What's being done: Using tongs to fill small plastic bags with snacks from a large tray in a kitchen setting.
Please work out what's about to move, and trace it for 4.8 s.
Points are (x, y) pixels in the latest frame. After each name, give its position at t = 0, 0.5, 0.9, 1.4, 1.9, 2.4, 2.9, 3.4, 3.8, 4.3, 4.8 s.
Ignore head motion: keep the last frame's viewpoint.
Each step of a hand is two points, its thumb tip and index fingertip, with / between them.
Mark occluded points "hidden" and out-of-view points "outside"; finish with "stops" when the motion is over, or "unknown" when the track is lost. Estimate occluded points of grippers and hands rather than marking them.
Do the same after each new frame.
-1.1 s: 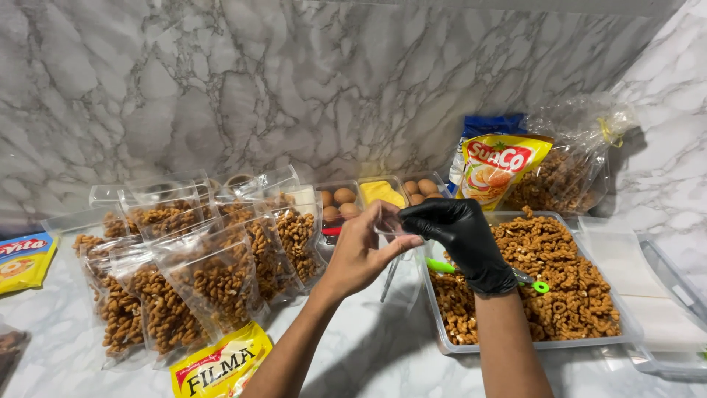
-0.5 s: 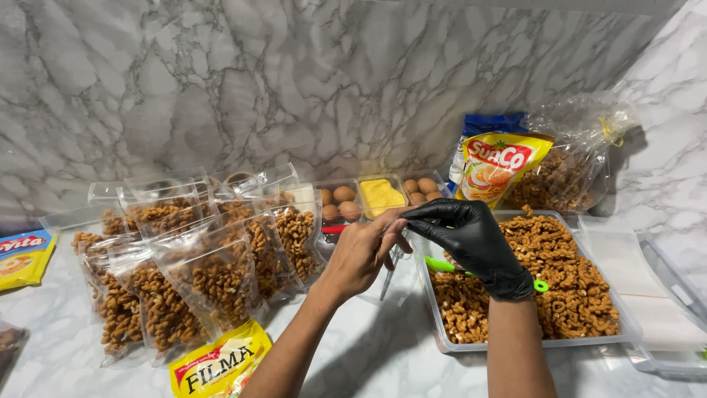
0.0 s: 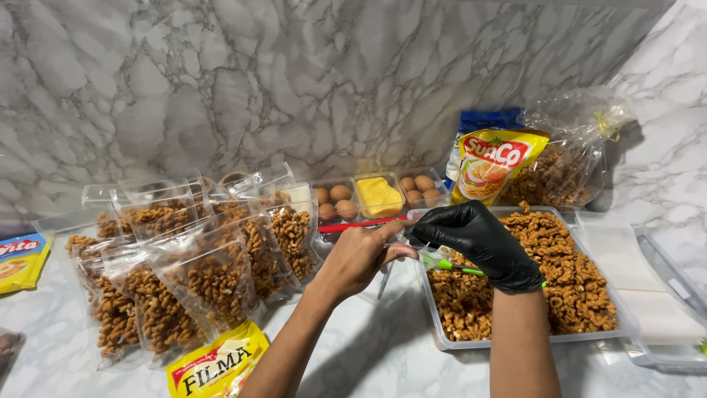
empty clear plastic bag: (411, 254) (415, 257) (415, 258) (414, 251) (405, 237) (412, 205) (389, 186) (374, 185) (355, 192) (360, 180) (353, 174)
left hand: (413, 252)/(415, 225) (416, 256)/(420, 221) (416, 261)/(418, 222) (412, 263)/(413, 212) (410, 259)/(407, 192) (401, 209)/(399, 201) (384, 214)/(386, 225) (374, 210)/(376, 227) (371, 210)/(373, 228) (376, 217)/(371, 237) (399, 219)/(378, 229)
right hand: (418, 228)/(413, 230) (413, 236)/(409, 237) (417, 239)/(412, 242) (416, 238)/(407, 235) (389, 245)/(382, 246) (399, 209)/(398, 209) (386, 209)/(382, 206) (382, 210)/(379, 208) (379, 211)/(373, 206) (372, 211)/(373, 199) (390, 202)/(387, 192)

